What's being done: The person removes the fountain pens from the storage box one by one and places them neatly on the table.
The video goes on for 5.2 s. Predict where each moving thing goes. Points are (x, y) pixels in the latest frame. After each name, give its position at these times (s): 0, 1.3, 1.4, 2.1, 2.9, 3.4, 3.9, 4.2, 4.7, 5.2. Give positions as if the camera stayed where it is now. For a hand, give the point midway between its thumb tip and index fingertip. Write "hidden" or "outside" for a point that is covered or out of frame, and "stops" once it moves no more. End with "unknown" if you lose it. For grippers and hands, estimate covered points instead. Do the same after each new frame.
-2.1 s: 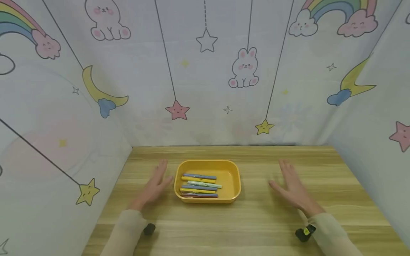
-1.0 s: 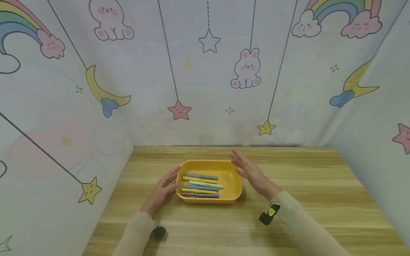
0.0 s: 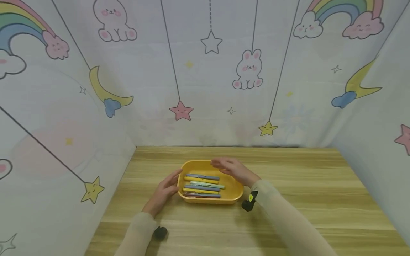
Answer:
blue fountain pen: (203, 176) (203, 176) (203, 176) (204, 176) (207, 176) (209, 170) (211, 166) (221, 163) (247, 159) (262, 164)
right hand: (212, 159) (207, 172) (207, 173) (208, 175) (208, 173) (210, 167) (215, 163) (225, 161) (251, 157) (264, 162)

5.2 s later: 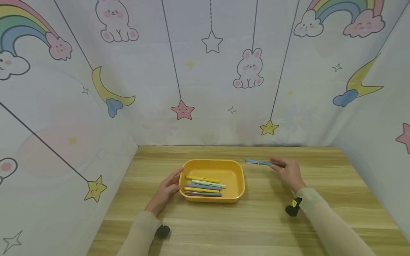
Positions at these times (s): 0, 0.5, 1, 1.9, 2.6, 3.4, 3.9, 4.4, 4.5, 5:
blue fountain pen: (263, 163) (265, 168) (266, 167) (267, 165) (268, 163) (270, 169) stops
right hand: (265, 161) (267, 165) (267, 164) (268, 163) (268, 162) (266, 158) (251, 154) (238, 153) (236, 153) (226, 156)

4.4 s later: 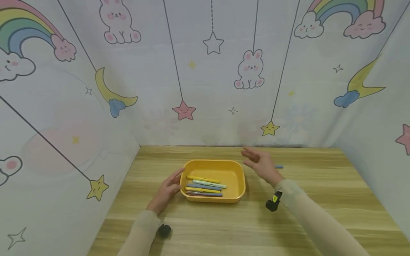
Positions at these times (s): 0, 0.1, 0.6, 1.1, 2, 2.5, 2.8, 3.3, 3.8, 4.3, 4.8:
right hand: (239, 154) (236, 154) (227, 156) (219, 156) (212, 160) (209, 167) (207, 170) (205, 174) stops

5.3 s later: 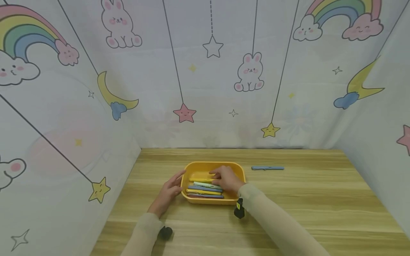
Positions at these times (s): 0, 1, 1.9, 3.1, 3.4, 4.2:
yellow fountain pen: (206, 180) (209, 176) (214, 172) (251, 164) (260, 166) (265, 170)
right hand: (207, 177) (210, 171) (218, 169) (253, 163) (261, 164) (267, 167)

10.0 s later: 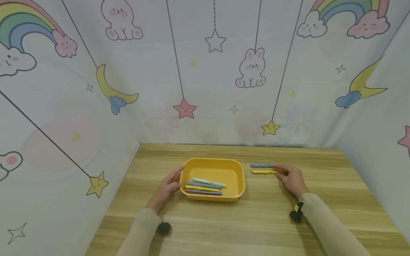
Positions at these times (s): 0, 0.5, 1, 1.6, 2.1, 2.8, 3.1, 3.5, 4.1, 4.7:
right hand: (270, 169) (272, 166) (262, 160) (236, 160) (221, 164) (214, 166) (213, 167) (213, 166) (210, 174) (208, 179)

